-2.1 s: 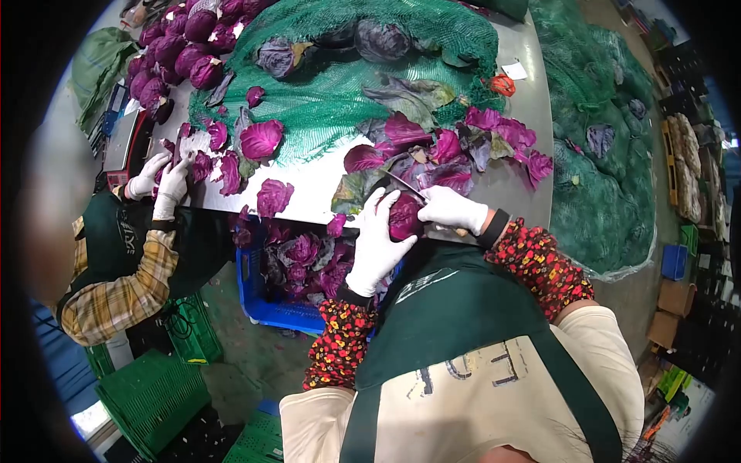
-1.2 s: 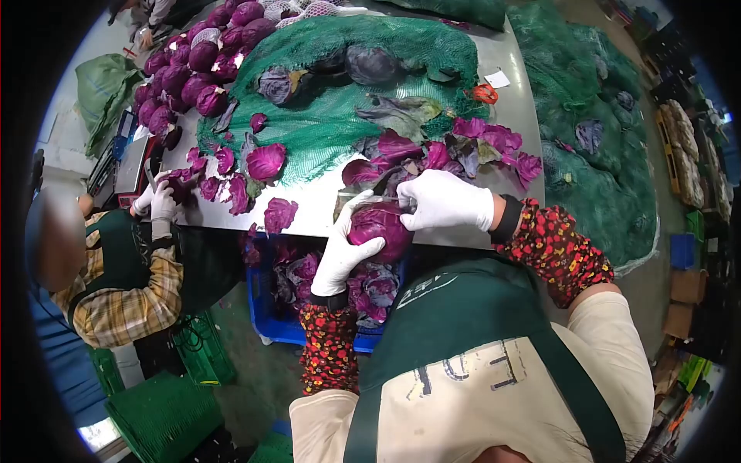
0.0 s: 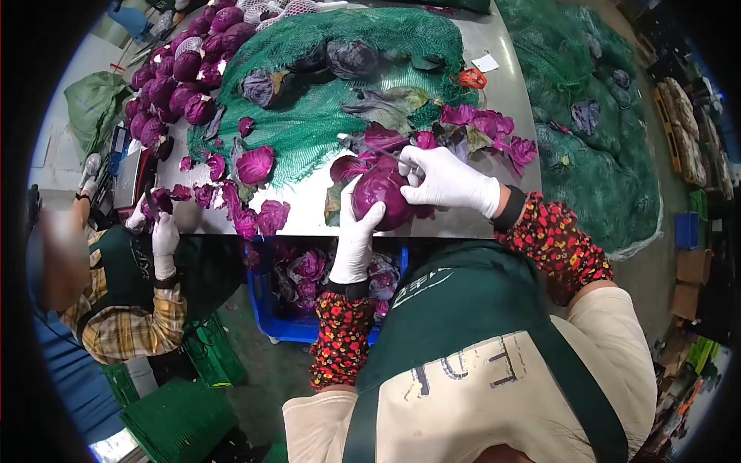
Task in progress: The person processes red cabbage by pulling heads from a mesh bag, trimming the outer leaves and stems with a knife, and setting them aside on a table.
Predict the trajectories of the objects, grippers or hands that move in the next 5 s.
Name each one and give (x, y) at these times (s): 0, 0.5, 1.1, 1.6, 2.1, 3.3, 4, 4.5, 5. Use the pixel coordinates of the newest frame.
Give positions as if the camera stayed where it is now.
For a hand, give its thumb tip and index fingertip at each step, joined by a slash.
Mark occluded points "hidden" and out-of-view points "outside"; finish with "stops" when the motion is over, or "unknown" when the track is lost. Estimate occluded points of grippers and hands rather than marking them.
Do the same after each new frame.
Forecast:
knife with wooden handle: (402, 162) (401, 156) (411, 154) (396, 161) (382, 182) (436, 147) (432, 152) (399, 185) (400, 208)
red cabbage head: (381, 197) (369, 191) (347, 200) (356, 191) (342, 200) hidden hidden hidden hidden
red cabbage head: (352, 59) (352, 59) (352, 59) (352, 59) (352, 59) (347, 51) (390, 148) (368, 229) (372, 206)
left hand: (380, 202)/(367, 176) (393, 215)/(345, 162) (323, 209)/(331, 176) (337, 201)/(359, 184) (338, 208)/(316, 183) (370, 50)/(322, 57) (389, 171)/(345, 128) (394, 247)/(342, 210) (391, 228)/(343, 185)
right hand: (405, 190)/(407, 175) (399, 185)/(409, 182) (405, 180)/(404, 176) (380, 182)/(371, 174) (373, 173)/(362, 199) (431, 159)/(427, 169) (428, 137)/(409, 151) (397, 203)/(401, 188) (414, 213)/(417, 204)

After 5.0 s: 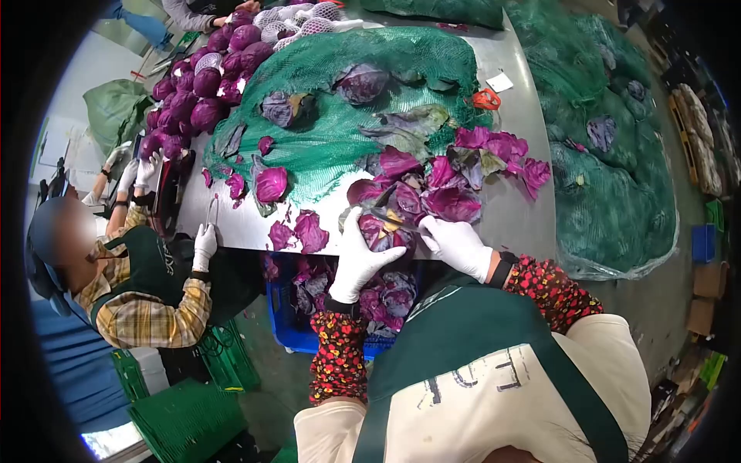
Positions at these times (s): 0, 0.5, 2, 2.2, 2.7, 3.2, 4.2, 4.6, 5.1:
knife with wooden handle: (412, 231) (412, 229) (411, 204) (409, 196) (423, 182) (412, 175) (380, 221) (397, 167) (406, 202)
red cabbage head: (384, 230) (394, 212) (386, 224) (389, 220) (379, 228) (351, 226) (378, 232) (392, 220) (387, 229)
left hand: (403, 251)/(357, 208) (409, 239)/(373, 195) (411, 241)/(359, 211) (418, 233)/(366, 201) (406, 242)/(360, 213) (347, 235)/(328, 230) (400, 252)/(359, 220) (411, 239)/(369, 200) (415, 247)/(364, 214)
right hand: (426, 237)/(428, 228) (429, 235)/(427, 226) (418, 221)/(410, 207) (425, 216)/(417, 204) (426, 196)/(429, 196) (417, 182)/(420, 191) (389, 225)/(384, 199) (404, 180)/(410, 176) (414, 214)/(414, 200)

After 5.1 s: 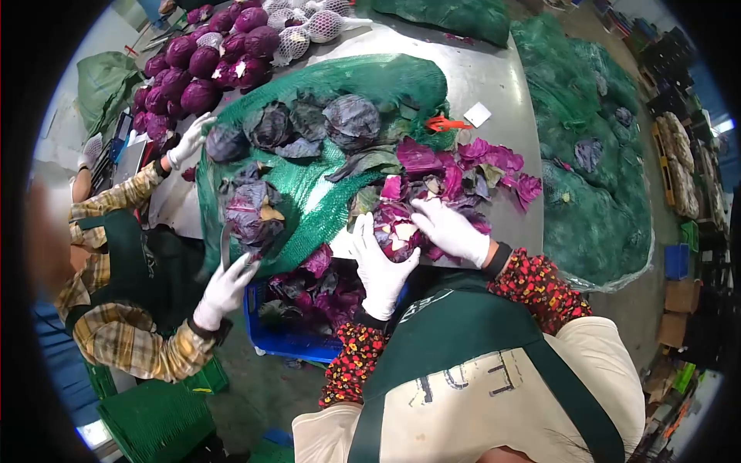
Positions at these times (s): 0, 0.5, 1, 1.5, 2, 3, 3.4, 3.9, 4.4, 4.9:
knife with wooden handle: (408, 206) (420, 187) (404, 190) (410, 206) (429, 191) (419, 167) (424, 184) (435, 199) (428, 191) (424, 195)
red cabbage head: (394, 231) (367, 247) (390, 224) (409, 225) (404, 237) (420, 218) (410, 238) (420, 228) (422, 236) (366, 258)
left hand: (415, 251)/(368, 214) (383, 269)/(332, 241) (386, 246)/(355, 205) (428, 245)/(376, 203) (420, 265)/(375, 217) (430, 248)/(393, 194) (426, 272)/(382, 221) (441, 251)/(392, 209) (431, 259)/(404, 214) (386, 282)/(336, 248)
right hand: (416, 218)/(415, 205) (427, 206)/(424, 197) (397, 209)/(397, 177) (427, 219)/(422, 207) (435, 199)/(442, 183) (428, 178)/(432, 174) (428, 190)/(440, 176) (443, 218)/(436, 201) (433, 200)/(441, 197) (420, 202)/(429, 188)

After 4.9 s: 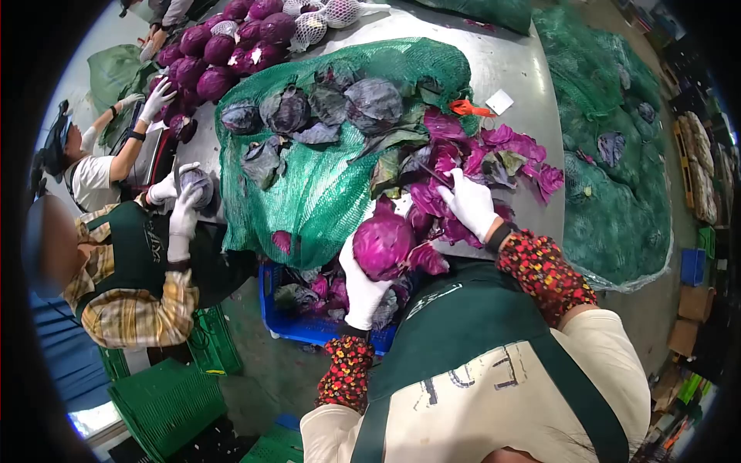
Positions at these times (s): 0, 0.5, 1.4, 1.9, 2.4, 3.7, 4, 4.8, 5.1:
knife with wooden handle: (445, 183) (428, 195) (415, 192) (411, 195) (414, 214) (464, 174) (433, 204) (397, 216) (397, 215)
red cabbage head: (383, 245) (408, 219) (405, 223) (415, 239) (418, 241) (421, 248) (412, 232) (375, 242) (381, 243)
left hand: (403, 271)/(353, 234) (416, 250)/(381, 201) (424, 241)/(377, 205) (429, 266)/(391, 210) (427, 263)/(401, 214) (429, 275)/(411, 231) (424, 259)/(394, 207) (397, 265)/(352, 224) (401, 267)/(363, 222)
right hand: (441, 190)/(450, 176) (432, 224)/(435, 205) (421, 212)/(421, 205) (417, 222)/(415, 201) (428, 226)/(430, 213) (477, 194)/(470, 190) (422, 218)/(413, 205) (393, 234)/(391, 229) (403, 241)/(403, 240)

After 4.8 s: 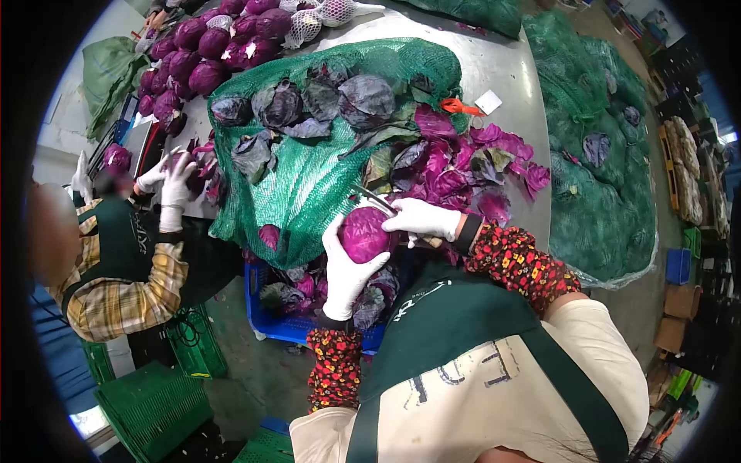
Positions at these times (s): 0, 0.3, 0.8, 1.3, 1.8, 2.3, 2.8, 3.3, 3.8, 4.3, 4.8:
knife with wooden handle: (388, 208) (388, 207) (475, 162) (425, 204) (395, 201) (406, 198) (409, 190) (435, 189) (420, 209) (460, 170) (412, 205)
red cabbage head: (366, 234) (372, 235) (361, 260) (359, 250) (376, 261) (346, 236) (383, 229) (411, 219) (413, 214) (393, 232) (401, 219)
pile of loose cabbage leaves: (461, 168) (461, 168) (450, 189) (411, 196) (353, 201) stops
left hand: (389, 255)/(344, 215) (392, 258)/(355, 213) (317, 281)/(341, 240) (308, 270)/(333, 233) (317, 258)/(352, 230) (307, 248)/(336, 225) (381, 250)/(336, 210) (427, 245)/(385, 194) (427, 245)/(392, 189) (409, 261)/(362, 216) (423, 241)/(371, 207)
right hand: (384, 225)/(382, 221) (394, 233)/(393, 233) (476, 186)/(464, 169) (427, 220)/(426, 197) (393, 240)/(370, 219) (424, 229)/(418, 200) (403, 200)/(405, 215) (436, 203)/(434, 187) (431, 216)/(425, 192) (460, 182)/(458, 174) (415, 208)/(410, 184)

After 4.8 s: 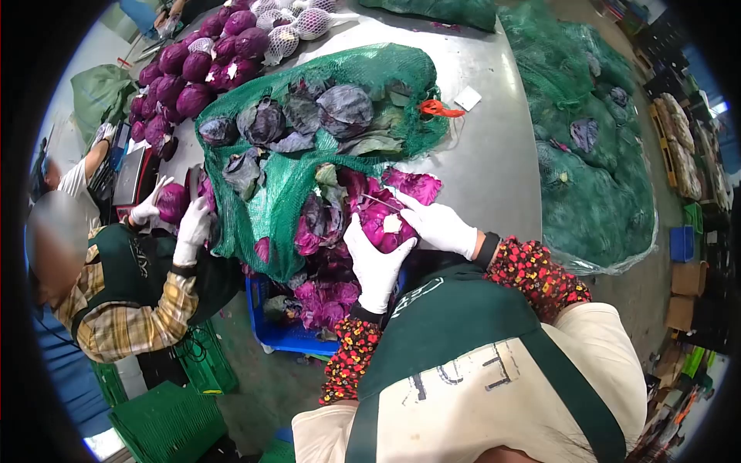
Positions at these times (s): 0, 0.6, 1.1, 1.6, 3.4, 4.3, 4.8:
knife with wooden handle: (396, 210) (409, 181) (356, 192) (356, 178) (439, 166) (445, 158) (419, 184)
red cabbage head: (387, 225) (351, 236) (307, 251) (319, 231) (262, 62) (262, 69) (262, 69)
red cabbage head: (345, 110) (345, 110) (345, 110) (345, 110) (345, 110) (408, 182) (395, 207)
left hand: (410, 244)/(356, 215) (352, 247)/(325, 220) (279, 269)/(307, 232) (288, 255)/(323, 222) (261, 60)/(271, 64) (415, 208)/(373, 172) (418, 230)/(375, 182)
right hand: (399, 212)/(392, 189) (416, 190)/(409, 200) (348, 228)/(333, 194) (346, 213)/(340, 183) (428, 173)/(419, 177) (434, 166)/(430, 154) (410, 188)/(410, 169)

